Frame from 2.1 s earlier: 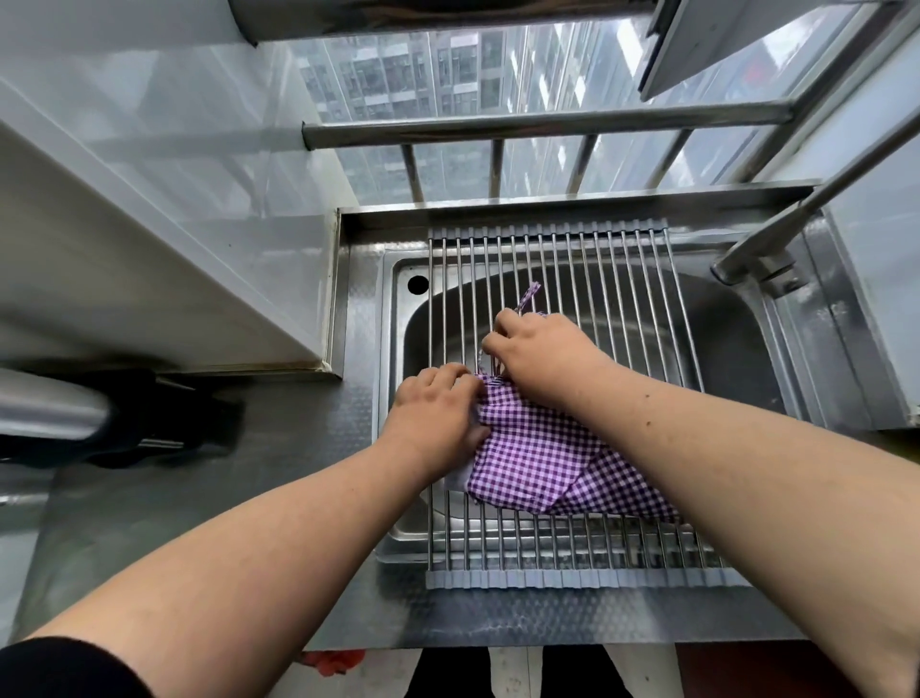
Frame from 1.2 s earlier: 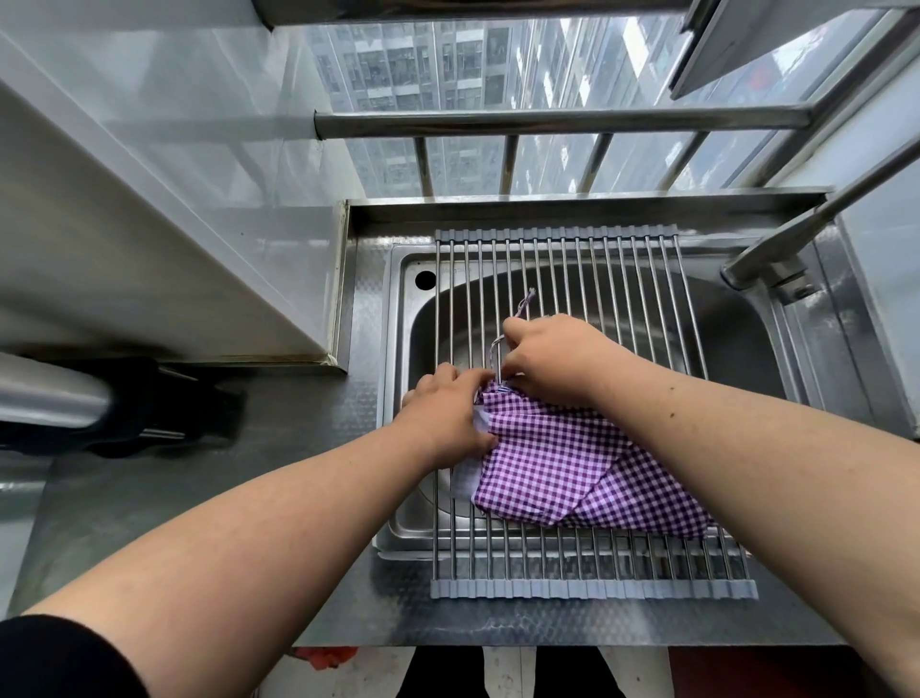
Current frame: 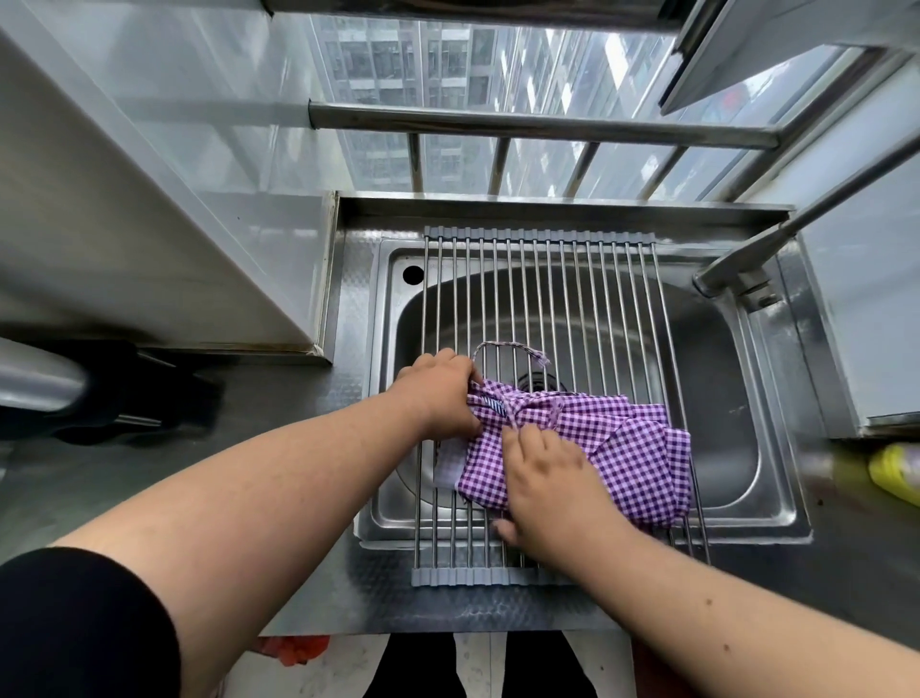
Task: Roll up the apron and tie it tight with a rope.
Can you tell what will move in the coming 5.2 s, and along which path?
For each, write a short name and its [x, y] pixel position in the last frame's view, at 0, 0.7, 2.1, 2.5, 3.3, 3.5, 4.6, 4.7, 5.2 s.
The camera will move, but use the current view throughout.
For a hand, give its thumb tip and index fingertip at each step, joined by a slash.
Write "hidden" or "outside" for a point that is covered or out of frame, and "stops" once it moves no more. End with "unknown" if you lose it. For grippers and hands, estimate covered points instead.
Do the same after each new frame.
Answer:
purple checkered apron: [582, 439] [601, 425] [618, 416] [613, 411] [608, 441] [602, 436] [579, 455] stops
left hand: [483, 424]/[481, 378] [485, 324]/[512, 333] [511, 282]/[527, 367] [487, 372]/[490, 406] [547, 340]/[555, 334] [538, 341]/[532, 379] [579, 405]/[554, 421] [569, 396]/[550, 410] [569, 403]/[559, 407]
right hand: [499, 496]/[514, 439] [598, 377]/[584, 392] [649, 345]/[613, 353] [654, 339]/[617, 349] [630, 363]/[602, 374] [631, 361]/[601, 371] [587, 362]/[589, 389] [580, 362]/[586, 391] [615, 367]/[603, 398]

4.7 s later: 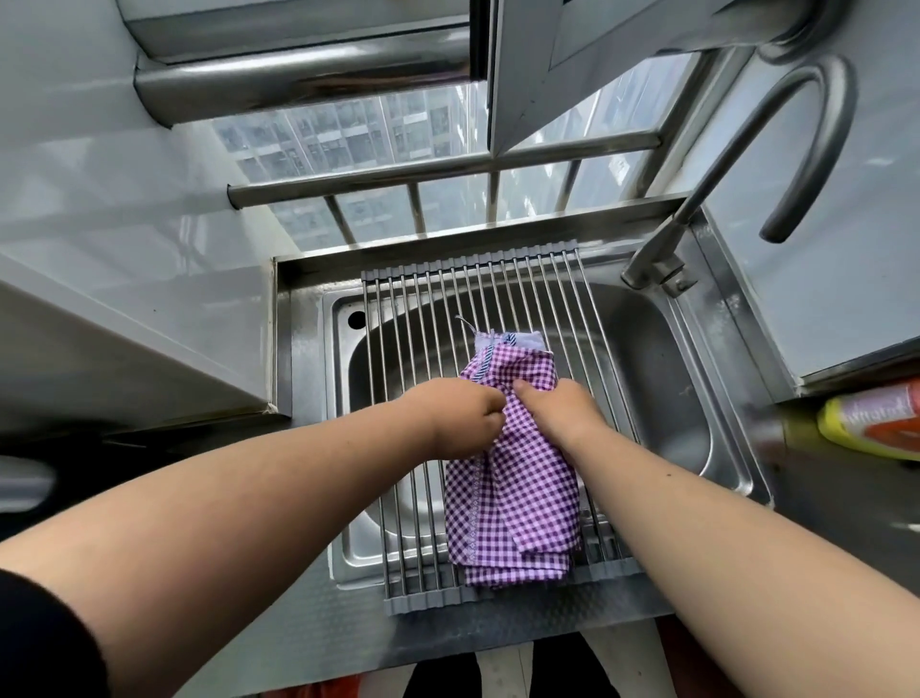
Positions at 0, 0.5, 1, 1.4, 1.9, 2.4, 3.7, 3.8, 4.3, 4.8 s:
purple checkered apron: [517, 463] [523, 463] [525, 475] [522, 477] [524, 479] [521, 487] [513, 482] stops
left hand: [501, 410]/[487, 427] [508, 416]/[501, 422] [522, 417]/[528, 418] [523, 419]/[531, 422] [526, 427]/[554, 398] [539, 443]/[540, 440] [538, 418]/[542, 413] [539, 416]/[546, 413] [523, 413]/[517, 421] [528, 411]/[521, 421]
right hand: [515, 375]/[530, 400] [548, 374]/[549, 404] [541, 406]/[557, 423] [565, 421]/[559, 427] [582, 433]/[590, 445] [583, 416]/[599, 431] [538, 428]/[526, 428] [538, 428]/[526, 425] [565, 444]/[561, 445] [533, 397]/[527, 398]

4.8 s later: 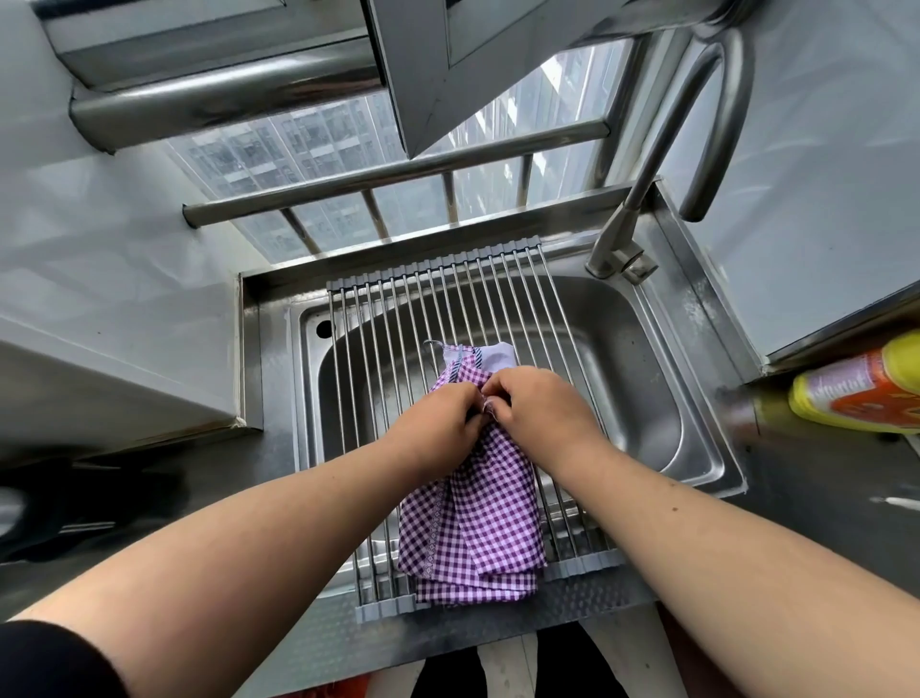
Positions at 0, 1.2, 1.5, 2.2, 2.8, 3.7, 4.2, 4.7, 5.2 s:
purple checkered apron: [476, 485] [470, 496] [470, 493] [475, 499] stops
left hand: [488, 409]/[480, 418] [488, 414]/[477, 422] [473, 398]/[468, 406] [493, 395]/[491, 403] [477, 388]/[473, 403] [490, 402]/[493, 411] [491, 401]/[493, 411] [486, 409]/[490, 414] [488, 412]/[472, 407]
right hand: [492, 393]/[487, 395] [512, 428]/[525, 425] [529, 437]/[528, 443] [506, 444]/[526, 450] [509, 442]/[527, 454] [514, 434]/[525, 443] [511, 411]/[514, 435] [494, 402]/[492, 407] [481, 406]/[466, 399]

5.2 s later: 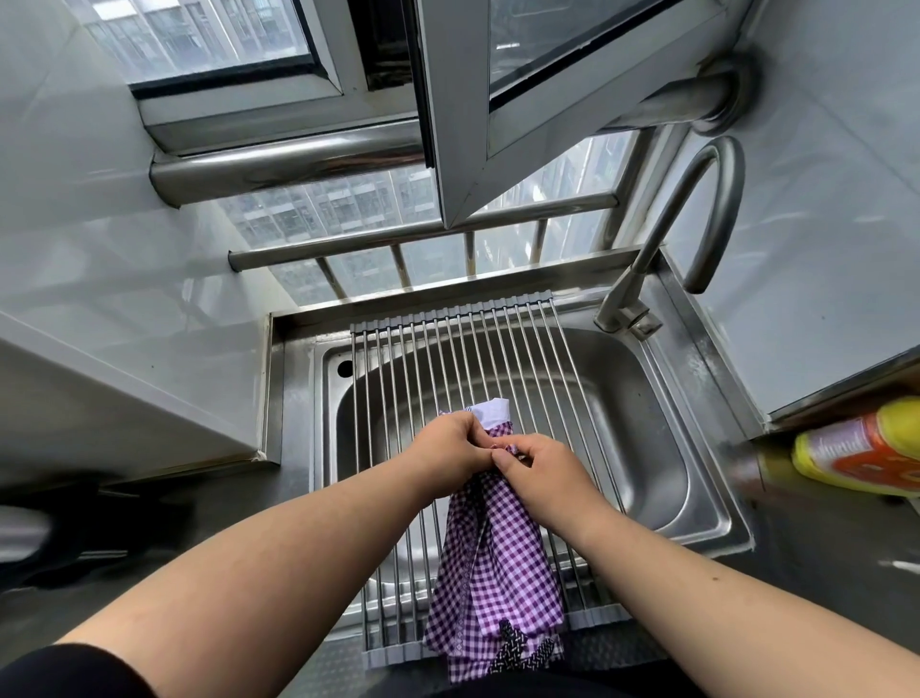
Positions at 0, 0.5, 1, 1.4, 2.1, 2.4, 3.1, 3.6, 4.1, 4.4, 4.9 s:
purple checkered apron: [492, 547] [494, 547] [502, 549] [500, 545] [504, 545] [502, 549] [513, 544] [481, 534] [515, 518] [513, 521] [506, 525]
left hand: [501, 457]/[487, 451] [494, 453]/[494, 443] [494, 445]/[511, 449] [487, 444]/[492, 453] [466, 443]/[465, 448] [484, 483]/[462, 477] [450, 481]/[449, 474] [446, 398]/[446, 409] [431, 376]/[449, 398] [425, 382]/[439, 405] [400, 362]/[417, 403]
right hand: [495, 450]/[481, 443] [502, 463]/[497, 467] [508, 458]/[516, 459] [508, 461]/[515, 462] [503, 444]/[509, 443] [484, 468]/[505, 445] [512, 475]/[512, 463] [469, 434]/[480, 396] [455, 411]/[456, 387] [449, 405]/[457, 403] [456, 357]/[451, 371]

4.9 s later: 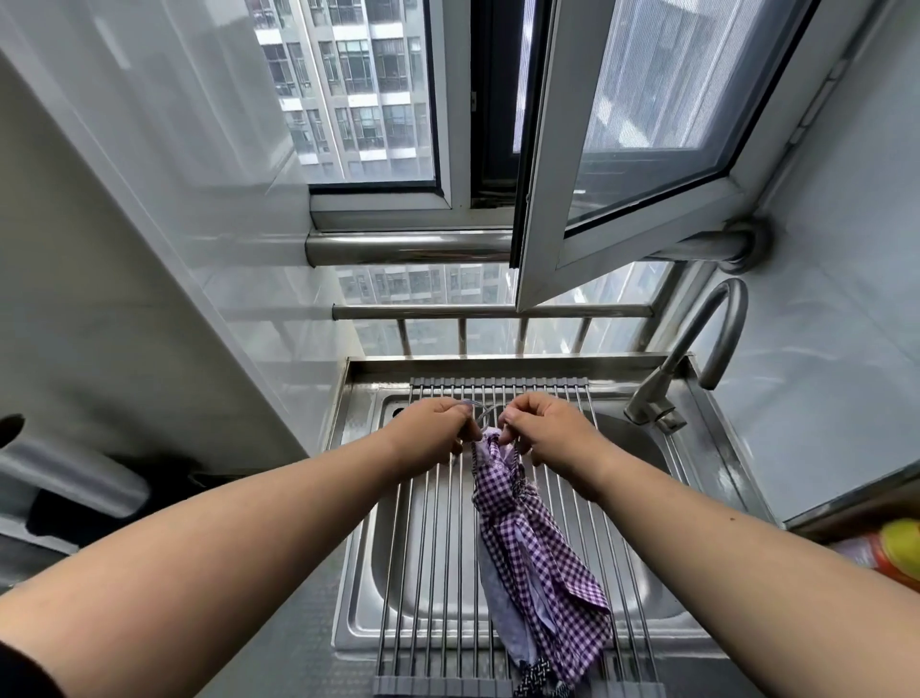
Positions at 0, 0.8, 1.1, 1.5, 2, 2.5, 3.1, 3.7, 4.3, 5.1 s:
purple checkered apron: [532, 558] [534, 548] [535, 538] [540, 544] [546, 545] [545, 539] [542, 533] [528, 520] [525, 517] [528, 525]
left hand: [465, 405]/[473, 440] [480, 387]/[493, 423] [496, 366]/[524, 377] [509, 369]/[534, 383] [505, 403]/[504, 420] [514, 408]/[504, 423] [503, 393]/[506, 407] [475, 392]/[484, 406] [487, 385]/[508, 383] [495, 392]/[515, 392]
right hand: [508, 409]/[503, 420] [539, 391]/[535, 398] [514, 401]/[513, 402] [492, 409]/[486, 420] [517, 392]/[520, 397] [521, 410]/[519, 391] [501, 388]/[513, 395] [531, 385]/[520, 398] [529, 401]/[514, 400] [519, 397]/[508, 401]

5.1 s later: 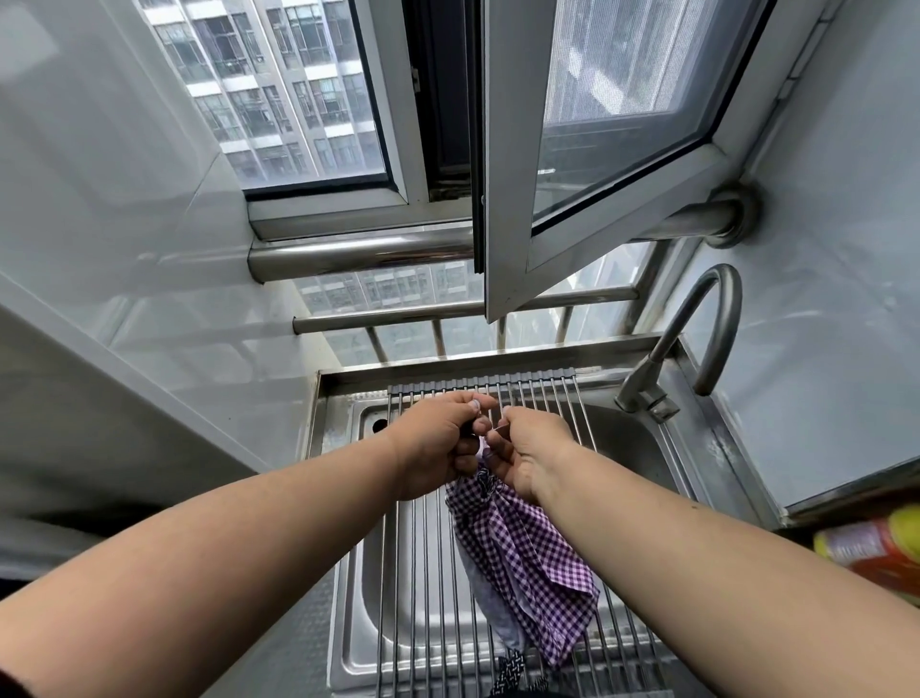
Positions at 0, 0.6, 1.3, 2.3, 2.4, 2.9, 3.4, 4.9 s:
left hand: [473, 410]/[494, 409] [471, 408]/[489, 422] [469, 419]/[468, 428] [478, 423]/[467, 434] [479, 423]/[468, 433] [475, 421]/[478, 439] [456, 409]/[460, 431] [453, 434]/[451, 422]
right hand: [500, 411]/[488, 417] [473, 412]/[463, 416] [459, 428]/[461, 438] [479, 419]/[474, 413] [482, 415]/[475, 417] [485, 421]/[480, 420] [475, 419]/[480, 430] [476, 428]/[476, 415]

